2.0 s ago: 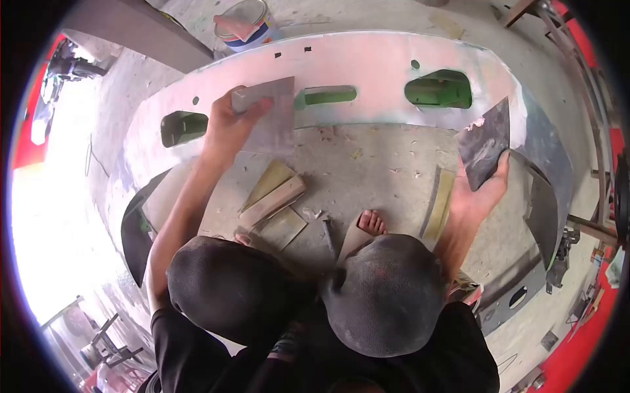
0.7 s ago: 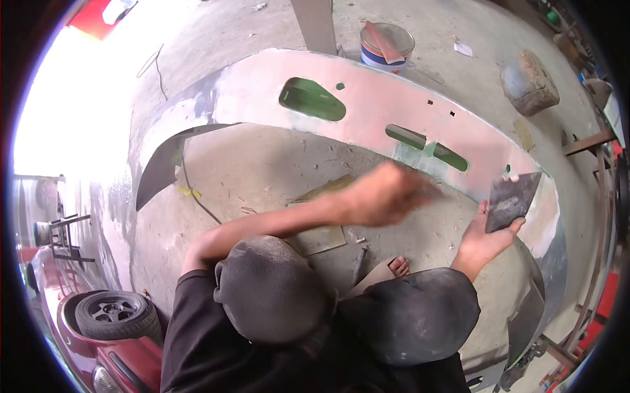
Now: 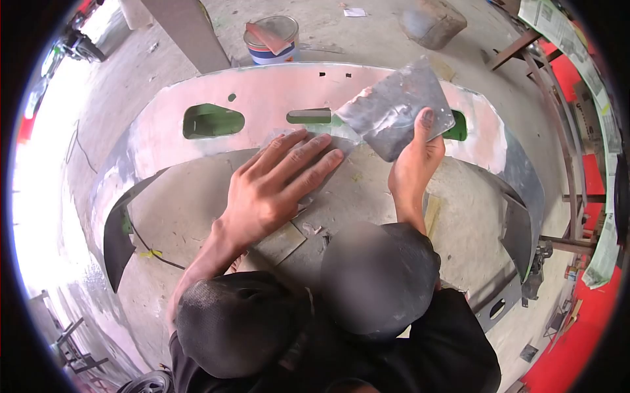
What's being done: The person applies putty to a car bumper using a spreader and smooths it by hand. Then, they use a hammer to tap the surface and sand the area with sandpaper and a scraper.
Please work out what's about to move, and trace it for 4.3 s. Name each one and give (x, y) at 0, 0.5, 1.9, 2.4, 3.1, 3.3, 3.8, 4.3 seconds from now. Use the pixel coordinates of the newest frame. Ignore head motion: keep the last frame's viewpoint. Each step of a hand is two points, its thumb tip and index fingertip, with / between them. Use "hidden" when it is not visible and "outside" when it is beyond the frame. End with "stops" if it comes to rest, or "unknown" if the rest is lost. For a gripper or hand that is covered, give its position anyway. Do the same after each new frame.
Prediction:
light grey metal putty spreader: (310, 162) (294, 159) (292, 186) (148, 237) (109, 226) (112, 222) (126, 214) (167, 186)
dark putty-smeared metal scraper: (396, 110) (388, 128) (358, 188) (383, 134) (376, 127) (372, 127) (369, 128) (348, 39)
left hand: (301, 176)/(336, 152) (325, 193)/(356, 165) (287, 193)/(285, 189) (139, 233)/(140, 235) (105, 221)/(106, 222) (108, 217)/(110, 217) (120, 207)/(120, 204) (175, 200)/(165, 192)
right hand: (428, 110)/(411, 105) (413, 123)/(399, 121) (372, 164)/(373, 176) (401, 111)/(410, 115) (387, 107)/(396, 110) (381, 104)/(389, 109) (379, 106)/(388, 112) (356, 34)/(341, 39)

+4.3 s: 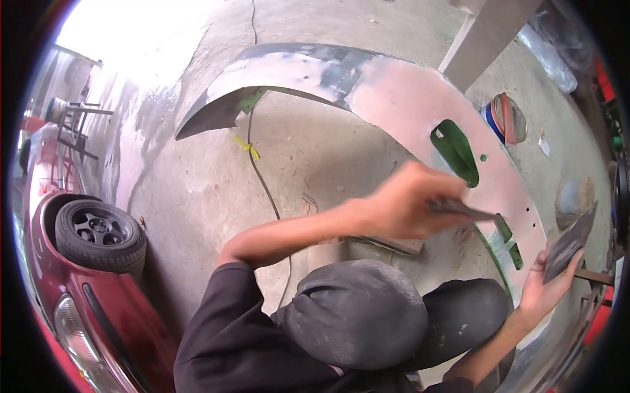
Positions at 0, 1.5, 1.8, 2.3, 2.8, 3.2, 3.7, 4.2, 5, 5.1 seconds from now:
light grey metal putty spreader: (463, 209) (257, 92) (296, 93) (365, 98) (420, 80) (495, 173) (481, 141) (528, 229) (550, 291) (550, 297)
dark putty-smeared metal scraper: (571, 243) (572, 218) (566, 232) (562, 260) (551, 319) (541, 336) (532, 354) (522, 361) (510, 379) (505, 387)
left hand: (453, 223)/(457, 210) (257, 84)/(256, 86) (299, 84)/(297, 86) (373, 86)/(365, 90) (427, 72)/(416, 70) (505, 166)/(501, 157) (494, 138)/(484, 125) (541, 225)/(540, 211) (558, 291)/(559, 281) (557, 299)/(559, 288)
right hand: (577, 252)/(567, 233) (587, 223)/(581, 213) (582, 239)/(576, 227) (579, 268)/(574, 250) (560, 329)/(561, 317) (544, 342)/(548, 337) (535, 364)/(538, 356) (524, 373)/(526, 365) (506, 391)/(513, 384) outside/(507, 390)

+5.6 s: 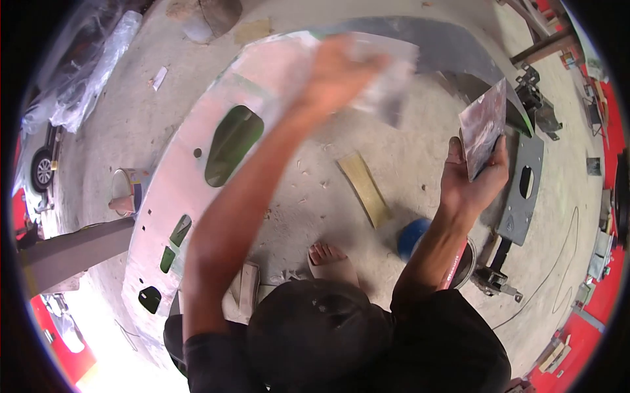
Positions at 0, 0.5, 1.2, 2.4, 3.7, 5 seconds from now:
light grey metal putty spreader: (382, 79) (328, 111) (339, 87) (239, 219) (192, 280) (188, 278)
dark putty-smeared metal scraper: (483, 128) (468, 138) (390, 171) (436, 80) (484, 52) (494, 65)
left hand: (379, 63)/(355, 49) (325, 95)/(306, 88) (346, 76)/(337, 71) (244, 206)/(246, 191) (187, 277)/(179, 259) (181, 274)/(173, 258)
right hand: (503, 140)/(492, 120) (500, 152)/(487, 130) (430, 167)/(405, 159) (482, 98)/(439, 105) (480, 42)/(492, 40) (496, 55)/(505, 55)

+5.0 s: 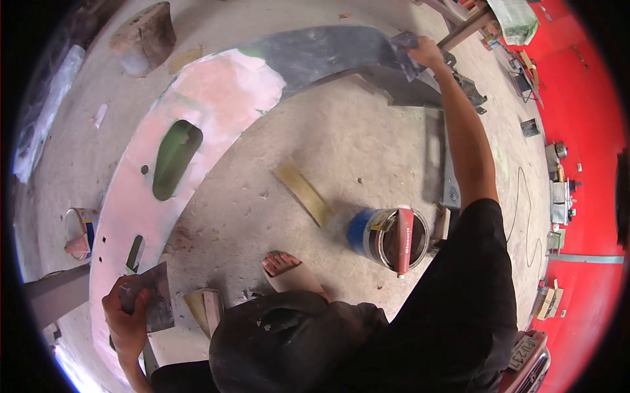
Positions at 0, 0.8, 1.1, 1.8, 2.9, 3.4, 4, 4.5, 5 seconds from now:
light grey metal putty spreader: (150, 299) (148, 298) (152, 298) (148, 300) (142, 362) hidden hidden (481, 207) (466, 224)
dark putty-smeared metal scraper: (407, 55) (393, 48) (395, 45) (388, 45) (144, 345) outside (527, 242) (500, 205) (479, 223)
hammer with a dark handle: hidden (265, 300) (265, 300) (265, 300) (265, 300) (265, 300) (224, 282) (360, 132) (389, 65)
left hand: (142, 295)/(132, 278) (143, 295)/(133, 276) (143, 296)/(133, 276) (142, 298)/(131, 281) (126, 377)/(120, 357) (260, 321)/(257, 316) (223, 318)/(217, 302) (366, 184)/(351, 195) (394, 89)/(387, 95)
right hand: (407, 46)/(416, 44) (389, 39)/(395, 37) (391, 34)/(400, 34) (383, 36)/(391, 34) (85, 336)/(88, 322) outside/(129, 386) (541, 259)/(541, 238) (516, 209)/(505, 196) (493, 223)/(483, 218)

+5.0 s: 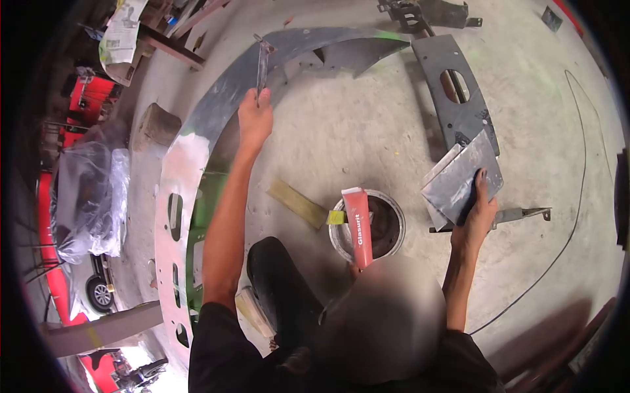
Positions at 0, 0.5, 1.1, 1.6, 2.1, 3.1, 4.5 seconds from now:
light grey metal putty spreader: (438, 187) (435, 159) (427, 169) (424, 174) (418, 191) (434, 176) (435, 166)
dark putty-smeared metal scraper: (465, 179) (457, 166) (453, 166) (454, 164) (453, 164) (463, 167) (464, 160)
hammer with a dark handle: (262, 71) (182, 45) (277, 82) (277, 86) (275, 86) (299, 115) (304, 108)
left hand: (266, 91)/(268, 100) (226, 54)/(227, 54) (277, 95)/(270, 101) (285, 82)/(278, 88) (286, 102)/(281, 105) (297, 115)/(298, 113) (303, 104)/(309, 113)
right hand: (484, 171)/(476, 167) (477, 159)/(468, 155) (478, 160)/(467, 156) (483, 155)/(471, 151) (482, 156)/(470, 153) (488, 158)/(476, 154) (488, 151)/(478, 148)

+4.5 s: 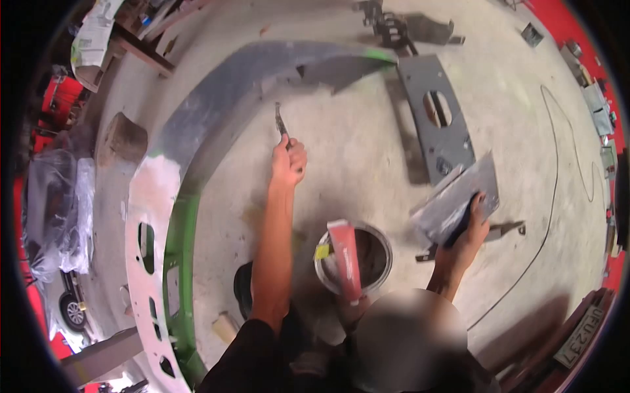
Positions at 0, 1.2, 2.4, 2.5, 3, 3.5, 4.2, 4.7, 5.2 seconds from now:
light grey metal putty spreader: (430, 206) (428, 201) (411, 210) (411, 209) (412, 200) (414, 199) (225, 146) (195, 304) (264, 360)
dark putty-smeared metal scraper: (459, 200) (454, 199) (441, 195) (441, 196) (440, 191) (445, 175) (236, 117) (206, 240) (260, 55)
hammer with a dark handle: (282, 130) (276, 151) (257, 87) (240, 66) (246, 62) (274, 192) (264, 226) stops
left hand: (282, 126)/(289, 136) (276, 146)/(282, 153) (254, 110)/(250, 120) (247, 87)/(243, 96) (259, 80)/(249, 87) (276, 202)/(267, 201) (192, 299)/(197, 294) (181, 308)/(186, 296) (252, 355)/(251, 359)
right hand: (484, 195)/(471, 188) (479, 197)/(464, 189) (465, 192)/(454, 187) (465, 191)/(453, 187) (464, 188)/(451, 184) (475, 169)/(464, 161) (212, 109)/(235, 103) (183, 239)/(208, 212) (246, 50)/(254, 38)

